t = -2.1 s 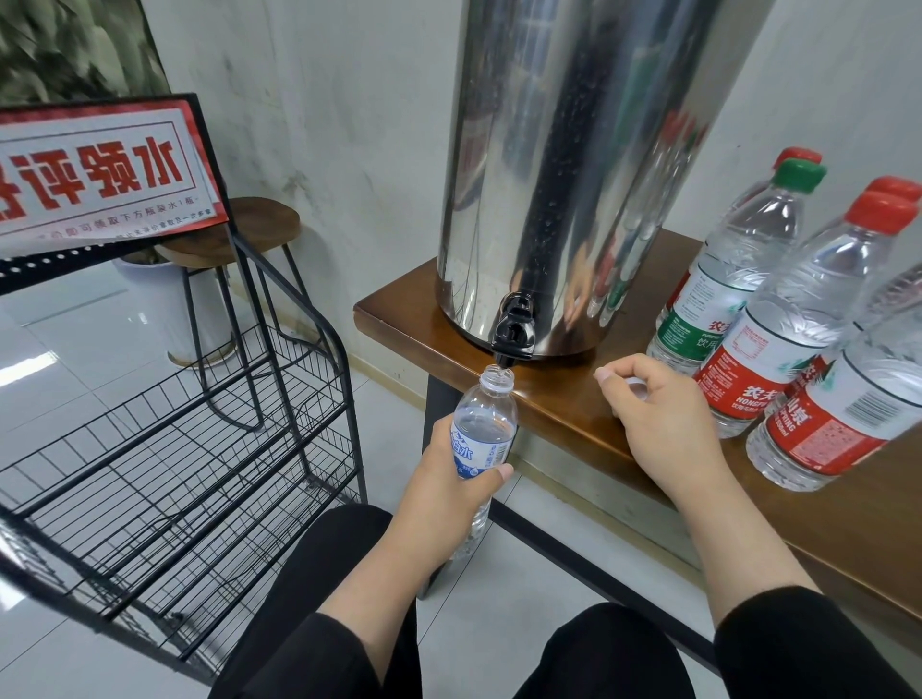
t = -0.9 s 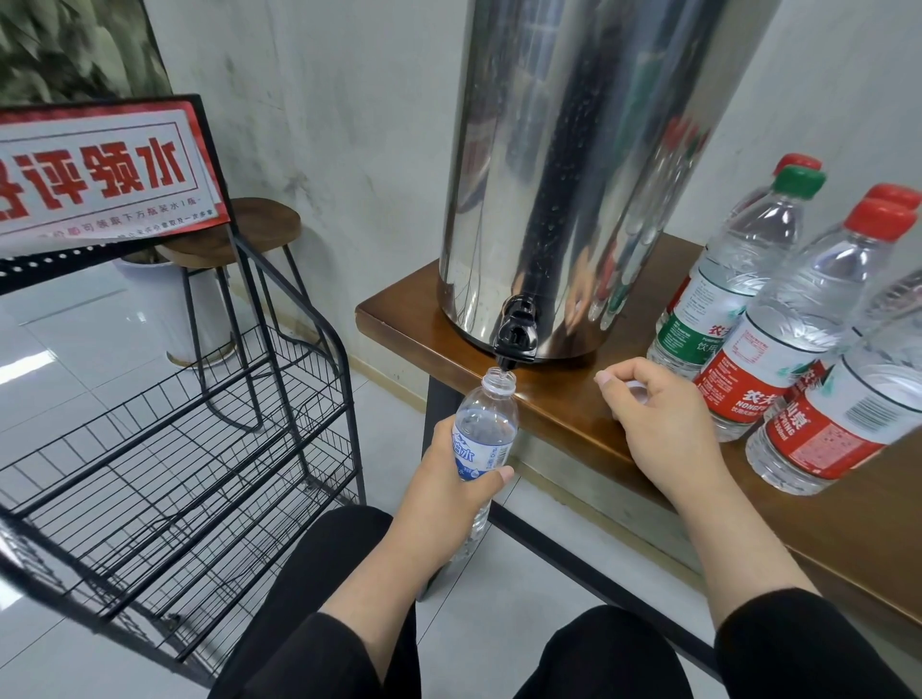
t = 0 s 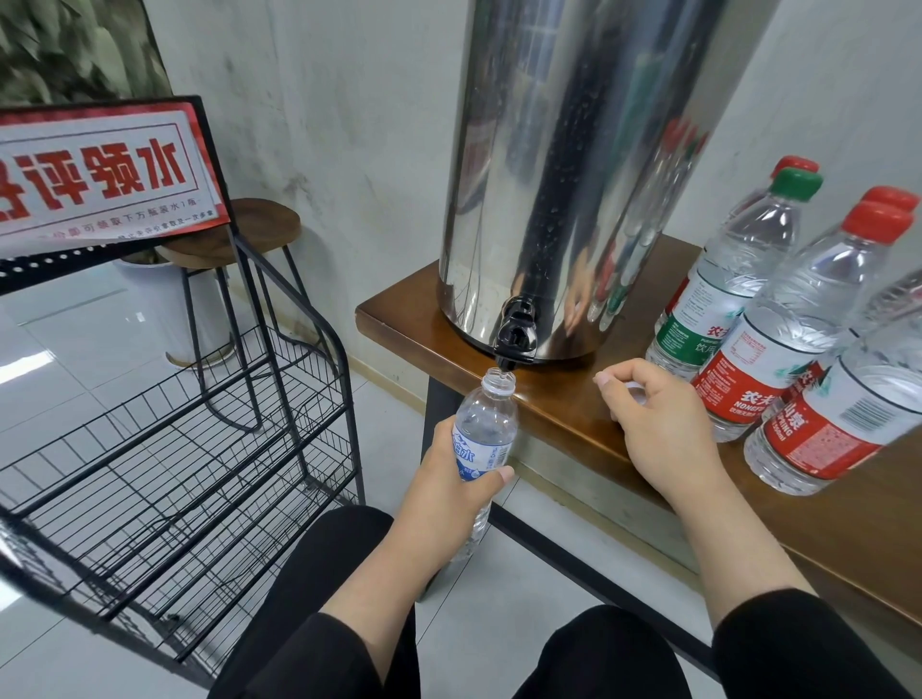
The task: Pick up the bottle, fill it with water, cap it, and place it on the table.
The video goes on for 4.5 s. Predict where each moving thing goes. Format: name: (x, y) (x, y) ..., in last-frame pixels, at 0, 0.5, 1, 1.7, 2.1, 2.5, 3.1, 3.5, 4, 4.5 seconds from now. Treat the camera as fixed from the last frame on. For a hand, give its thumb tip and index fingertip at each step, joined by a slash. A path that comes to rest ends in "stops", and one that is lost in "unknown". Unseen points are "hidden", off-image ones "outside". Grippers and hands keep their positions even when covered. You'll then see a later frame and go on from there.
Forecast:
white bottle cap: (634, 388) (633, 388) (633, 386) (585, 336) hidden hidden hidden hidden hidden hidden
right hand: (604, 372)/(596, 386) (603, 374)/(595, 385) (604, 372)/(593, 380) (532, 328)/(519, 294) (519, 340)/(509, 350) (522, 340)/(513, 350) (508, 364)/(507, 344) (506, 361)/(511, 346) (507, 360)/(509, 342) (507, 353)/(510, 340)

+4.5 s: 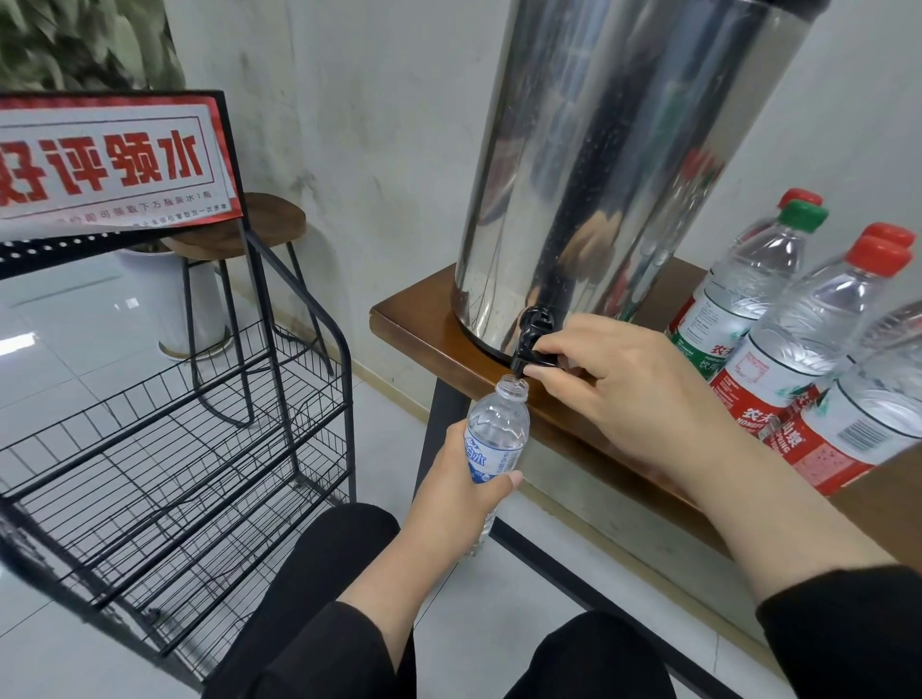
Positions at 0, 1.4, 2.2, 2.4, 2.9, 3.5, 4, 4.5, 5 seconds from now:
clear bottle with blue label: (491, 455) (527, 503) (554, 512) (554, 511) (549, 508) (553, 496) (571, 489) (652, 410) (688, 341)
white bottle cap: hidden (622, 407) (613, 427) (608, 420) (600, 415) (619, 409) (636, 385) (711, 296) (737, 237)
black dispenser tap lever: (539, 355) (549, 301) stops
left hand: (517, 474)/(486, 424) (554, 531)/(533, 467) (588, 543)/(565, 457) (590, 540)/(569, 460) (586, 540)/(563, 456) (592, 531)/(564, 441) (615, 519)/(587, 433) (700, 442)/(655, 363) (729, 355)/(684, 292)
right hand: (530, 361)/(530, 348) (601, 414)/(587, 377) (585, 441)/(570, 401) (600, 436)/(572, 387) (612, 424)/(573, 389) (596, 403)/(576, 399) (628, 383)/(592, 363) (826, 325)/(794, 285) (707, 439)/(694, 394)

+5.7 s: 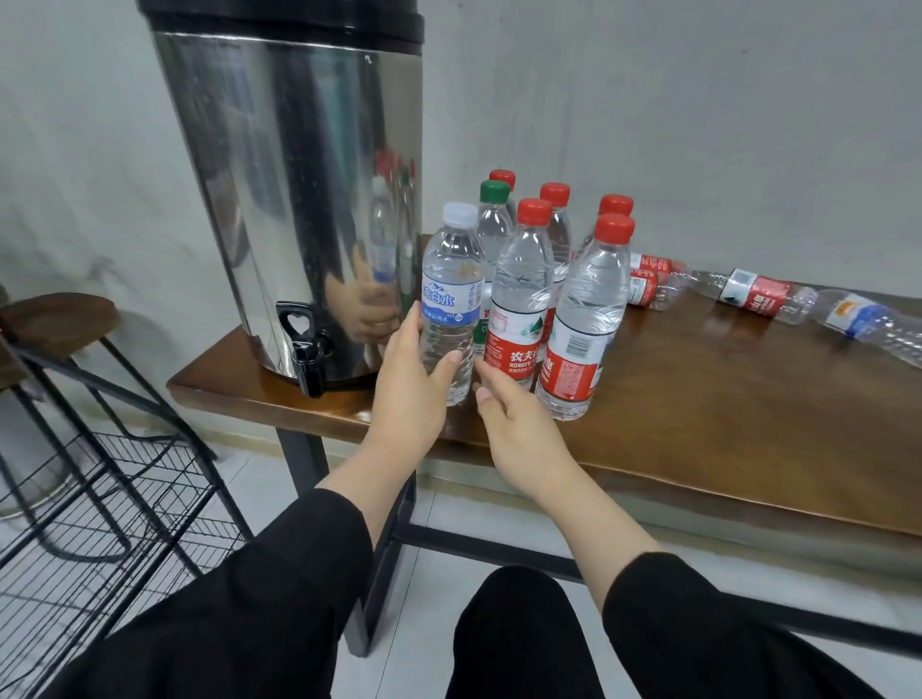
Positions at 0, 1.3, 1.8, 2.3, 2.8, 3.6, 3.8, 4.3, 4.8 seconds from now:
clear bottle with red label: (637, 290) (637, 290) (634, 285) (737, 281) (835, 324) (550, 617) (418, 611) (234, 575) (250, 547)
red bottle cap: hidden hidden (580, 260) (661, 223) (794, 177) (603, 404) hidden hidden hidden
left hand: (454, 353)/(426, 295) (654, 352)/(650, 329) (657, 347)/(652, 330) (698, 359)/(677, 351) (841, 284)/(757, 264) (597, 570)/(555, 473) (480, 570)/(460, 480) (299, 560)/(303, 480) (311, 538)/(284, 489)
right hand: (480, 389)/(474, 351) (658, 311)/(681, 278) (637, 312)/(661, 279) (758, 299)/(756, 309) (803, 376)/(775, 365) (565, 366)/(624, 431) (450, 384)/(460, 418) (246, 389)/(290, 416) (307, 233)/(335, 284)

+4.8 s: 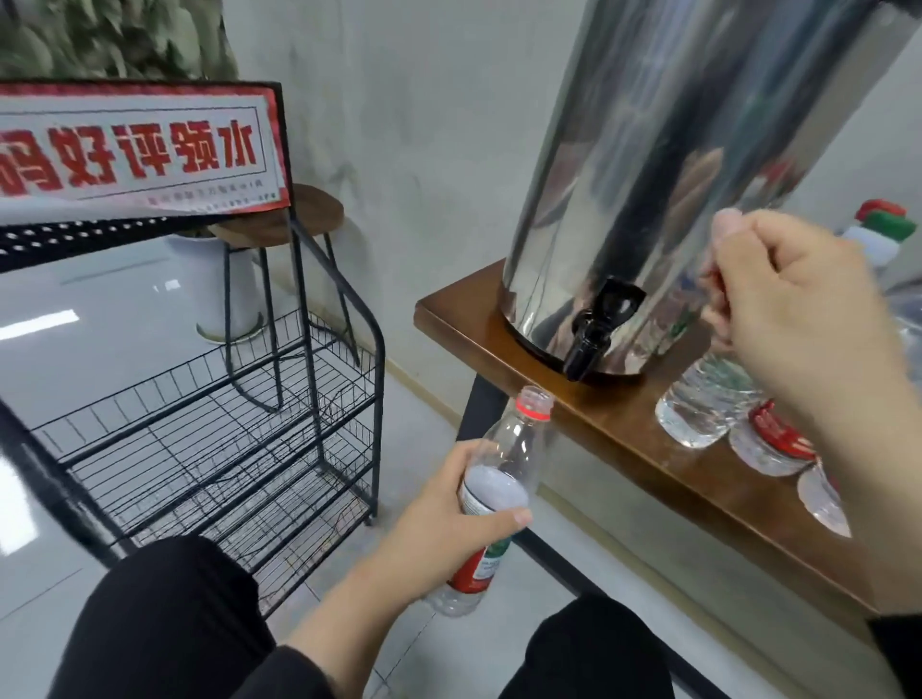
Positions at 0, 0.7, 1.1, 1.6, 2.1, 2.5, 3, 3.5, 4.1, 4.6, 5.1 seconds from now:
clear bottle with red label: (488, 504) (515, 469) (525, 470) (529, 468) stops
red bottle cap: hidden (648, 303) (657, 345) (669, 397) (668, 416) (667, 415) stops
black dispenser tap lever: (618, 301) (618, 299) (605, 329) (591, 350) stops
left hand: (522, 517)/(507, 454) (556, 477)/(525, 423) (561, 479)/(535, 425) (563, 482)/(538, 427) (559, 478)/(538, 424) (557, 476)/(537, 425) (558, 476)/(535, 420) (556, 476)/(536, 425) (557, 475)/(537, 423) (558, 474)/(535, 418) (559, 474)/(536, 415)
right hand: (715, 218)/(702, 283) (590, 299)/(624, 331) (590, 323)/(579, 312) (631, 370)/(615, 354) (641, 391)/(634, 417) (639, 385)/(635, 416) (637, 385)/(629, 419) stops

